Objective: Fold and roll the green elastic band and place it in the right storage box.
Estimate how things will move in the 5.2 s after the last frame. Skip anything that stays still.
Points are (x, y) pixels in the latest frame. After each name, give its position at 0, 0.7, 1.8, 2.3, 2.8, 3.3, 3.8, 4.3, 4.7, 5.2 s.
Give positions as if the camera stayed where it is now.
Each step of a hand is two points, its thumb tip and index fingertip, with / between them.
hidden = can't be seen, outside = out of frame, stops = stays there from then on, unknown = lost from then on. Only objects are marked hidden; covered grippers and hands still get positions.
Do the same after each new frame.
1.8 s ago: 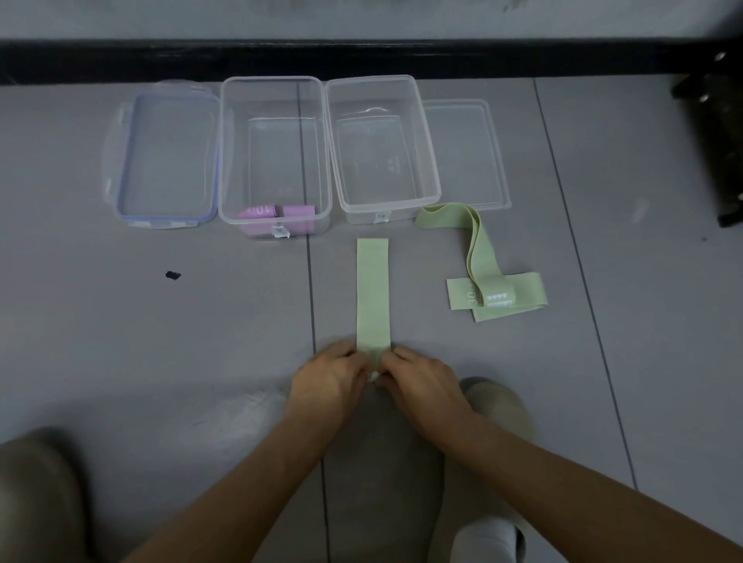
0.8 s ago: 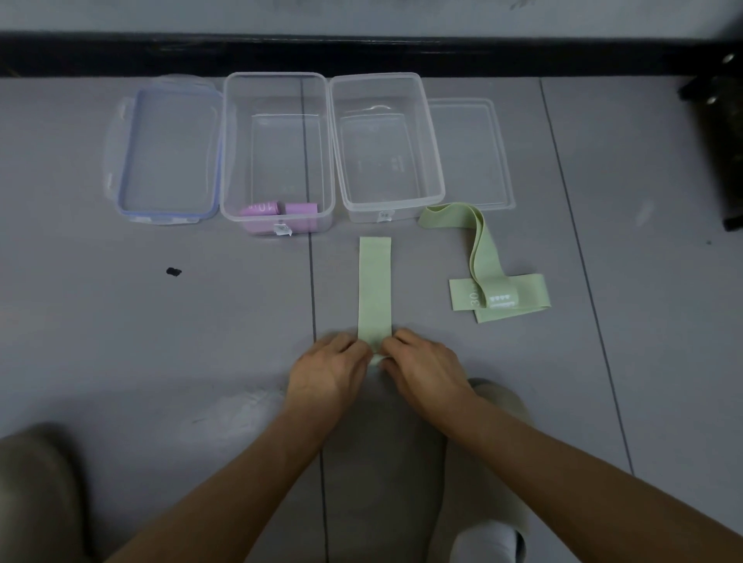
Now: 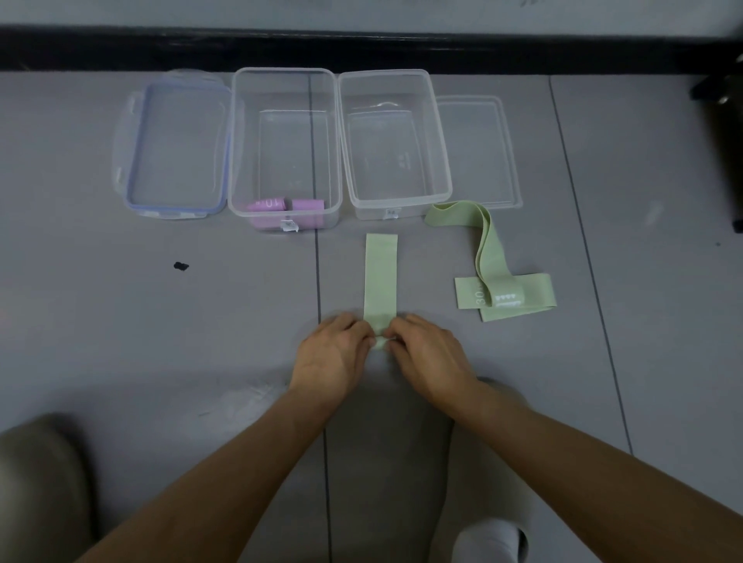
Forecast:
green elastic band: (380, 291) (371, 291) (375, 284) (374, 282) (375, 277) (373, 292) (372, 287) (371, 283) (373, 279) (373, 274)
left hand: (369, 341)/(365, 342) (367, 333)/(366, 331) (368, 322)/(363, 318) (369, 325)/(366, 313) (366, 303)/(365, 300) (372, 326)/(364, 319) (368, 314)/(359, 312) (366, 307)/(358, 303) (362, 296)/(358, 290) (362, 282)/(360, 276)
right hand: (391, 340)/(386, 335) (392, 336)/(385, 324) (388, 327)/(384, 316) (389, 318)/(386, 310) (387, 311)/(383, 302) (388, 326)/(384, 313) (381, 315)/(383, 306) (382, 306)/(381, 297) (381, 295)/(382, 290) (377, 294)/(382, 283)

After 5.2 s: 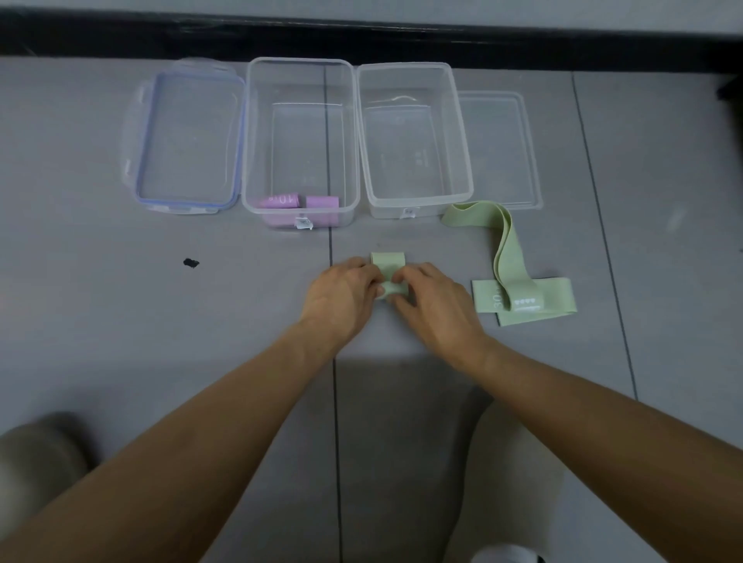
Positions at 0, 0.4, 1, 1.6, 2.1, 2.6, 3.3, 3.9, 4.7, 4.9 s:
green elastic band: (389, 275) (389, 272) (392, 273) (388, 273) (391, 271) (388, 247) (391, 140) (380, 194) (387, 204) (388, 201)
left hand: (378, 283)/(375, 277) (382, 289)/(375, 274) (375, 275)/(378, 265) (376, 261)/(380, 251) (376, 261)/(374, 260) (376, 242)/(375, 233) (391, 140)/(384, 126) (387, 197)/(374, 150) (382, 202)/(372, 158) (382, 206)/(372, 162)
right hand: (393, 296)/(398, 284) (394, 282)/(396, 272) (391, 285)/(400, 273) (394, 268)/(390, 256) (391, 281)/(391, 261) (382, 257)/(390, 241) (396, 147)/(394, 133) (390, 193)/(387, 188) (398, 197)/(381, 200) (412, 190)/(385, 192)

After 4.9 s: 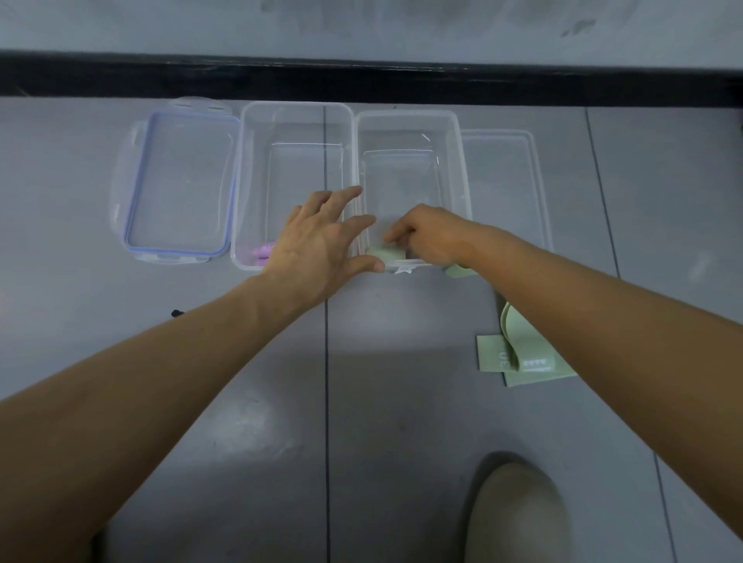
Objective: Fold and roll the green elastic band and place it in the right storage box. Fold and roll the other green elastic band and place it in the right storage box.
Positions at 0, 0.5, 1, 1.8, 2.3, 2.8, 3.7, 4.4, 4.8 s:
green elastic band: (517, 324) (517, 324) (530, 299) (405, 382) (381, 402) (384, 404) (378, 398) stops
left hand: (380, 263)/(370, 213) (451, 275)/(454, 257) (474, 315)/(486, 305) (367, 316)/(371, 292) (352, 355)/(357, 323) (386, 409)/(378, 356) (378, 513)/(369, 514) (381, 510)/(379, 510) (385, 518)/(376, 519)
right hand: (413, 239)/(385, 239) (543, 254)/(525, 249) (499, 308)/(527, 293) (404, 405)/(390, 391) (396, 486)/(406, 484) (396, 520)/(399, 507) (393, 501)/(401, 504) (395, 506)/(397, 500) (399, 515)/(402, 508)

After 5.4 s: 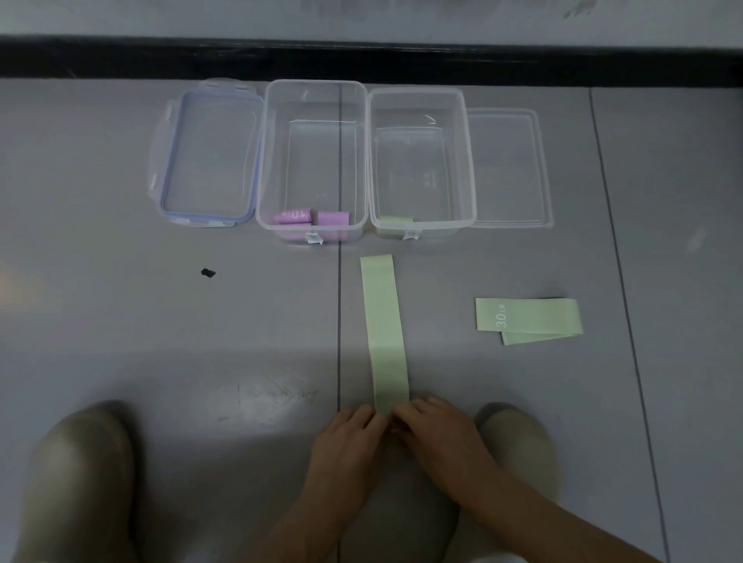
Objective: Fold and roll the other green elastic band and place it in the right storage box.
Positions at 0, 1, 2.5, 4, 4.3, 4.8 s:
green elastic band: (385, 340) (386, 339) (384, 330) (384, 319) stops
left hand: (385, 441)/(387, 435) (385, 431)/(380, 432) (376, 415)/(374, 414) (384, 397)/(381, 390) (378, 394)/(374, 391) (375, 386)/(374, 384)
right hand: (401, 436)/(402, 432) (398, 426)/(407, 426) (395, 408)/(400, 404) (402, 396)/(402, 393) (396, 382)/(401, 378) (396, 374)/(405, 375)

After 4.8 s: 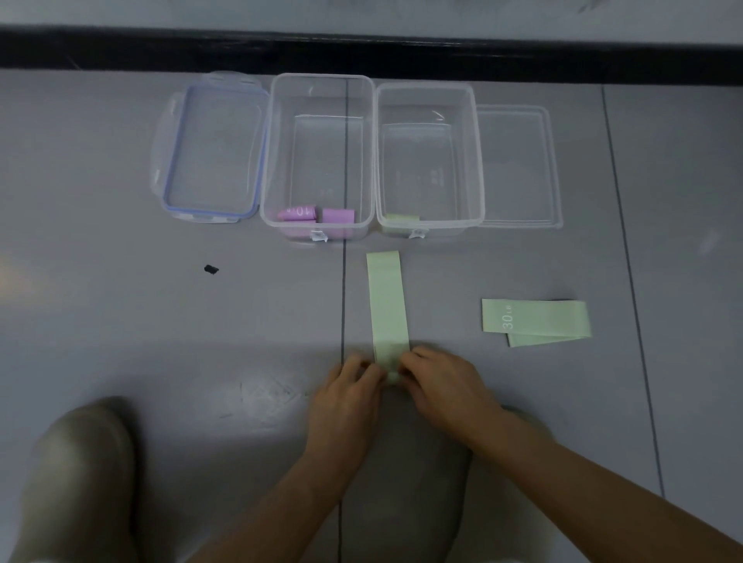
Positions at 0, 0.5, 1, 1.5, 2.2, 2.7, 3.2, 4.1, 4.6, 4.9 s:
green elastic band: (389, 317) (390, 310) (390, 309) (390, 304) (392, 298) (391, 292) (392, 289) (393, 279) stops
left hand: (379, 387)/(378, 384) (378, 374)/(384, 364) (385, 373)/(381, 360) (384, 350)/(378, 346) (384, 332)/(386, 327) (382, 333)/(378, 325) (384, 314)/(382, 310) (380, 294)/(382, 291) (383, 289)/(384, 278) (386, 293)/(381, 284)
right hand: (400, 375)/(409, 376) (409, 377)/(399, 360) (399, 356)/(397, 355) (400, 352)/(404, 350) (399, 350)/(404, 336) (402, 327)/(401, 321) (404, 322)/(401, 312) (402, 303)/(405, 291) (399, 306)/(400, 283) (405, 296)/(401, 283)

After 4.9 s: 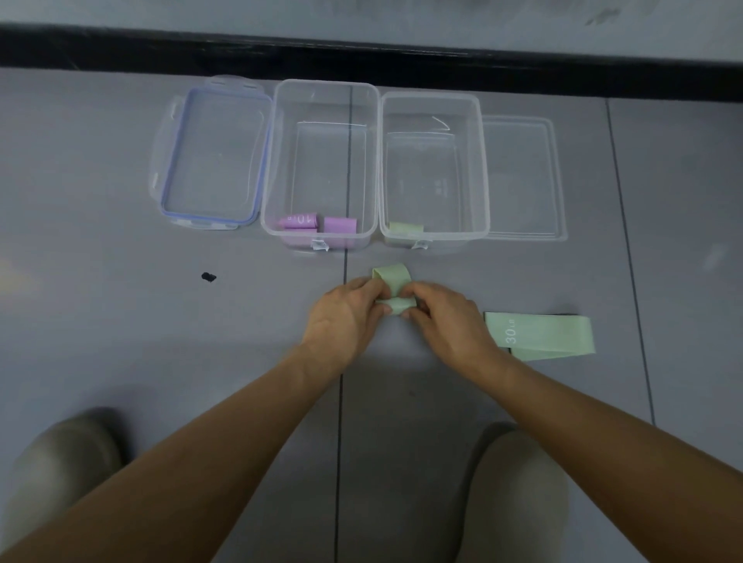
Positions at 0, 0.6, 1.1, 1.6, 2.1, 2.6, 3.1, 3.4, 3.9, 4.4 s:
green elastic band: (396, 291) (392, 295) (394, 291) (394, 283) (402, 240) (414, 184) (446, 208) (462, 225) (459, 229) (467, 231)
left hand: (388, 304)/(383, 296) (380, 305)/(378, 292) (380, 304)/(385, 285) (382, 288)/(383, 259) (393, 257)/(392, 240) (418, 194)/(412, 163) (432, 215)/(435, 194) (453, 222)/(454, 211) (456, 227)/(455, 210) (458, 226)/(456, 215)
right hand: (407, 309)/(403, 294) (397, 310)/(399, 295) (400, 297)/(396, 285) (401, 294)/(401, 274) (391, 256)/(398, 225) (407, 192)/(416, 171) (497, 189)/(486, 168) (487, 222)/(478, 195) (478, 237)/(481, 199) (470, 237)/(462, 211)

